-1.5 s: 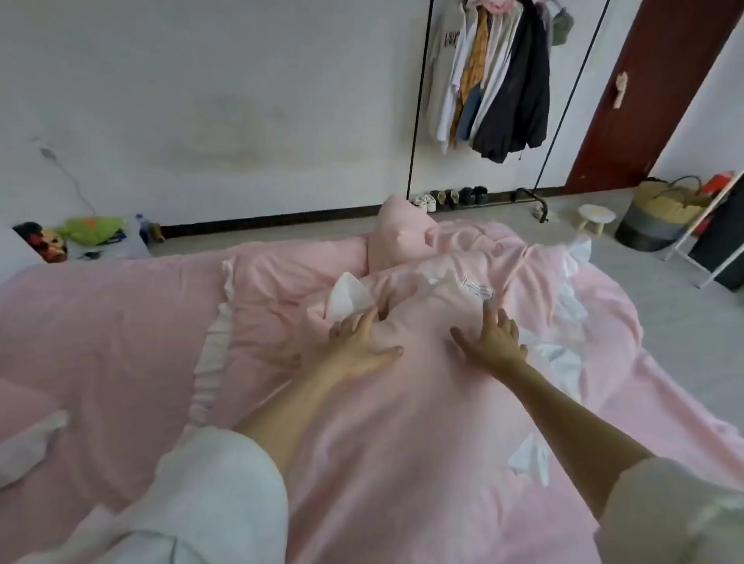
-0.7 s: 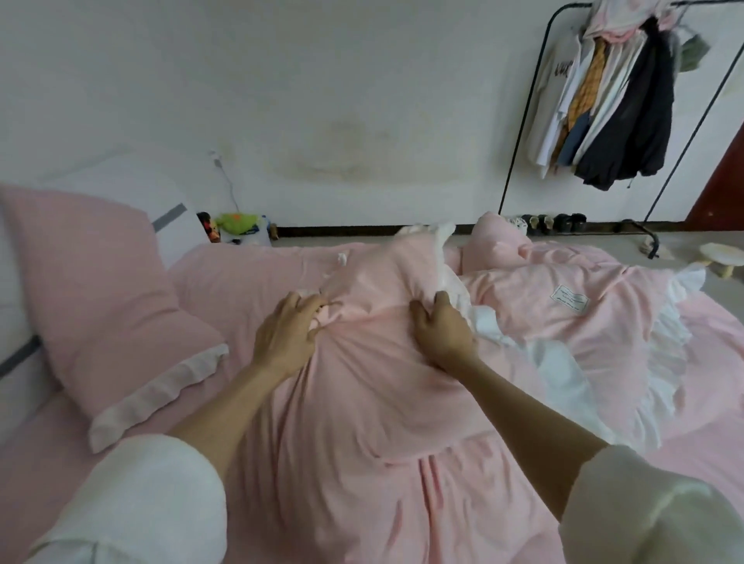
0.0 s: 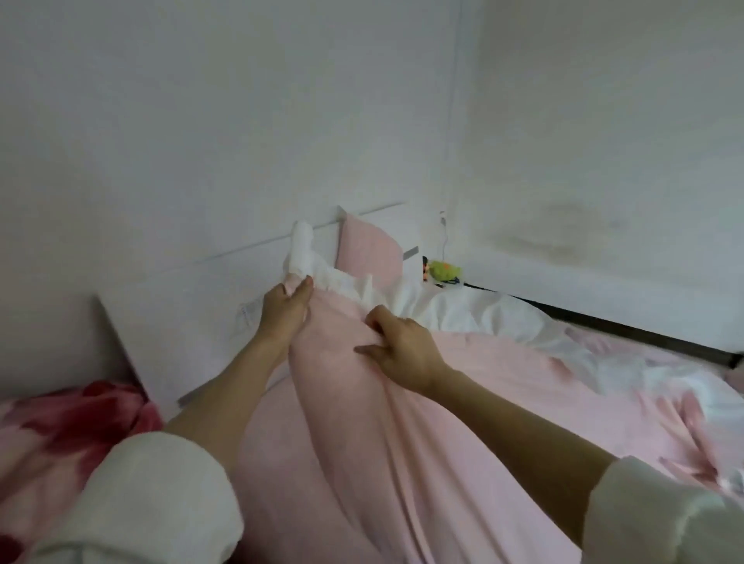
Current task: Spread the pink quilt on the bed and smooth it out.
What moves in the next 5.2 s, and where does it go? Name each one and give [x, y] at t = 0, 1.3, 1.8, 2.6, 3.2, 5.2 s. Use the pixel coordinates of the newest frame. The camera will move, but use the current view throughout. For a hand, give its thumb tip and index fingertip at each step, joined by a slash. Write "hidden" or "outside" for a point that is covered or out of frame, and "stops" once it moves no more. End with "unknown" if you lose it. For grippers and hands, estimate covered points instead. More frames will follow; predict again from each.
pink quilt with white ruffle: [477, 419] outside outside outside [454, 545] [465, 522]
left hand: [311, 276]/[316, 288] outside outside outside [346, 537]/[349, 550] outside
right hand: [358, 339]/[370, 328] outside outside outside/[356, 554] [364, 514]/[384, 532] [475, 563]/[479, 515]

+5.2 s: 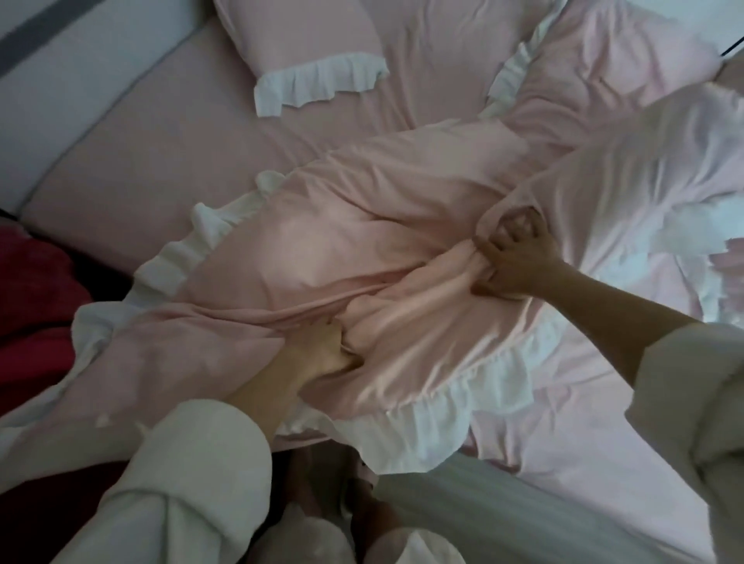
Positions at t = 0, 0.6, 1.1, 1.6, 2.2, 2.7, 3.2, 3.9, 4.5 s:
pink quilt with white ruffle: [465, 244] [487, 295] [411, 296] [377, 306] [374, 294] [370, 298] [434, 304] [561, 338] [490, 338]
left hand: [365, 359]/[340, 325] [347, 420]/[341, 394] [275, 412]/[244, 390] [234, 405]/[217, 388] [238, 389]/[222, 376] [241, 358]/[240, 359] [353, 406]/[324, 388] [476, 520]/[471, 480] [455, 522]/[425, 498]
right hand: [472, 282]/[478, 235] [476, 461]/[483, 446] [385, 412]/[375, 387] [285, 381]/[267, 359] [303, 362]/[285, 354] [300, 370]/[290, 358] [402, 404]/[373, 375] [520, 492]/[528, 486] [496, 513]/[468, 478]

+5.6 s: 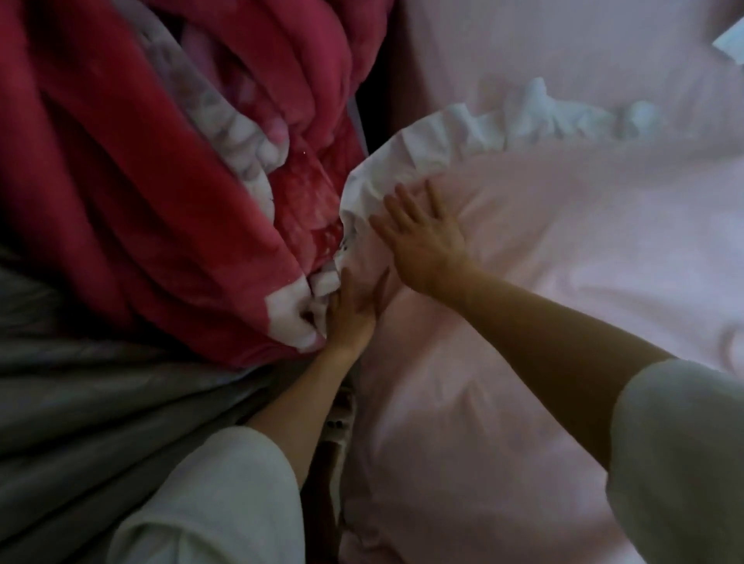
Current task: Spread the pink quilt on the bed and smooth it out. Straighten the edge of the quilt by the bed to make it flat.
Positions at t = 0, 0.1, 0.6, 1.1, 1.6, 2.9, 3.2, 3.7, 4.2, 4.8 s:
pink quilt with white ruffle: [558, 302] [536, 281] [542, 280] [588, 253] [632, 285] outside hidden hidden hidden hidden
left hand: [363, 288]/[344, 271] [373, 278]/[359, 266] [381, 252]/[380, 243] [419, 153]/[406, 157] [439, 215]/[422, 185] outside outside unknown
right hand: [391, 246]/[373, 208] [389, 244]/[380, 212] [403, 249]/[410, 241] [434, 198]/[441, 182] [493, 228]/[491, 201] outside outside unknown

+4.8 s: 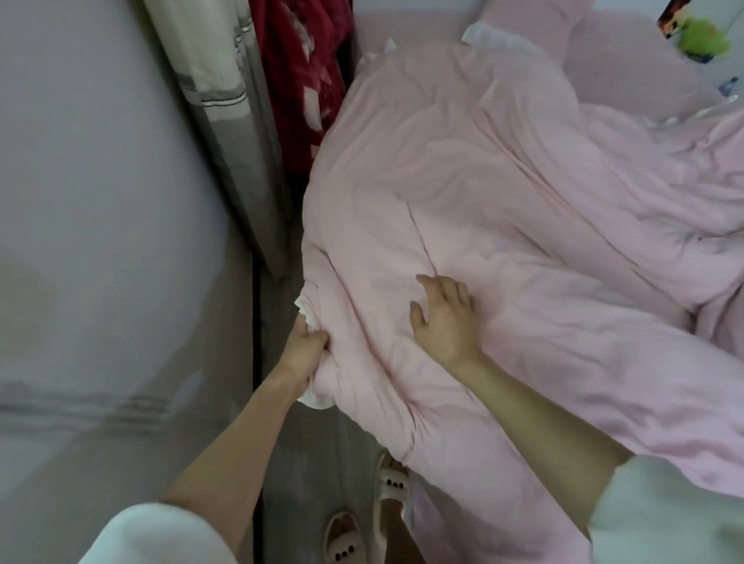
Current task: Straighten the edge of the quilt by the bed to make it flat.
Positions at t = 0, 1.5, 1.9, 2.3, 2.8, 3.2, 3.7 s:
pink quilt with white ruffle: [535, 267] [510, 303] [553, 367] [597, 410] [684, 412] [707, 333] [639, 287]
left hand: [326, 339]/[329, 305] [357, 446]/[364, 450] [408, 510]/[415, 513] [436, 542]/[438, 541] [474, 409]/[463, 408] [577, 364]/[566, 313] [578, 409]/[601, 352]
right hand: [413, 301]/[422, 280] [418, 495]/[411, 434] [487, 545]/[457, 479] [481, 499]/[476, 496] [528, 524]/[534, 427] [714, 351]/[695, 304] [629, 345]/[614, 313]

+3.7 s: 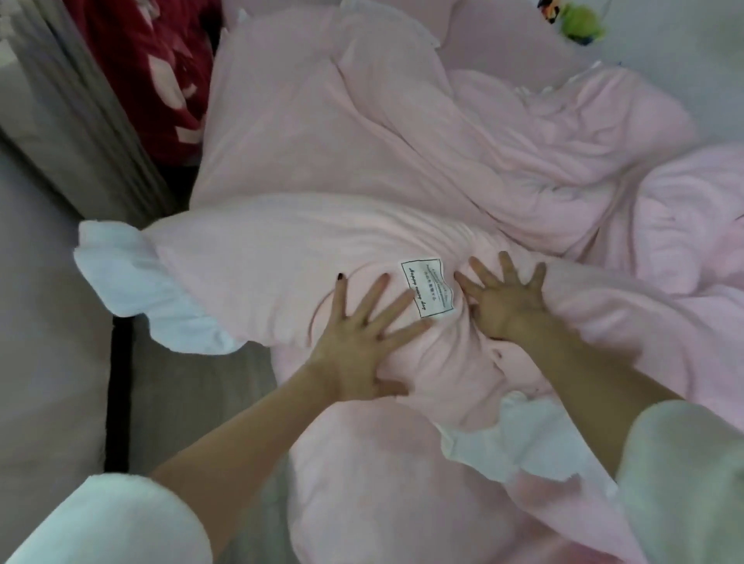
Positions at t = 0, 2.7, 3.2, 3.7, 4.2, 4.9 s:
pink quilt with white ruffle: [465, 233] outside outside outside outside outside
left hand: [404, 382]/[424, 310] outside outside outside outside outside
right hand: [471, 303]/[458, 270] outside outside outside outside outside

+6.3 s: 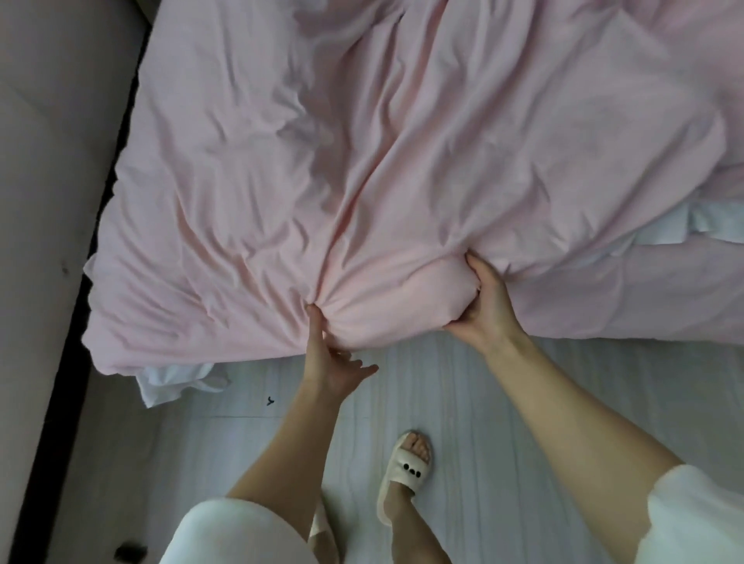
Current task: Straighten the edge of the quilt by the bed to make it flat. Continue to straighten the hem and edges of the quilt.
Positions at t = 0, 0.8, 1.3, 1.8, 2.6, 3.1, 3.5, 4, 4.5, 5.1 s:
pink quilt with white ruffle: [384, 151] [394, 139] [433, 131] [473, 222] [466, 201] [510, 175] [542, 162] [606, 138] [743, 71] outside
left hand: [315, 301]/[339, 331] [244, 382]/[276, 347] [297, 411]/[303, 399] [356, 488]/[363, 520] [448, 428]/[418, 411] [528, 317]/[502, 339] [536, 285]/[551, 298] [606, 272]/[621, 257] [694, 283]/[695, 271] outside
right hand: [457, 250]/[432, 252] [486, 306]/[461, 339] [546, 367]/[535, 391] [580, 476]/[571, 487] [563, 415]/[557, 400] [615, 295]/[601, 303] [614, 257]/[594, 252] [677, 266]/[687, 254] outside outside

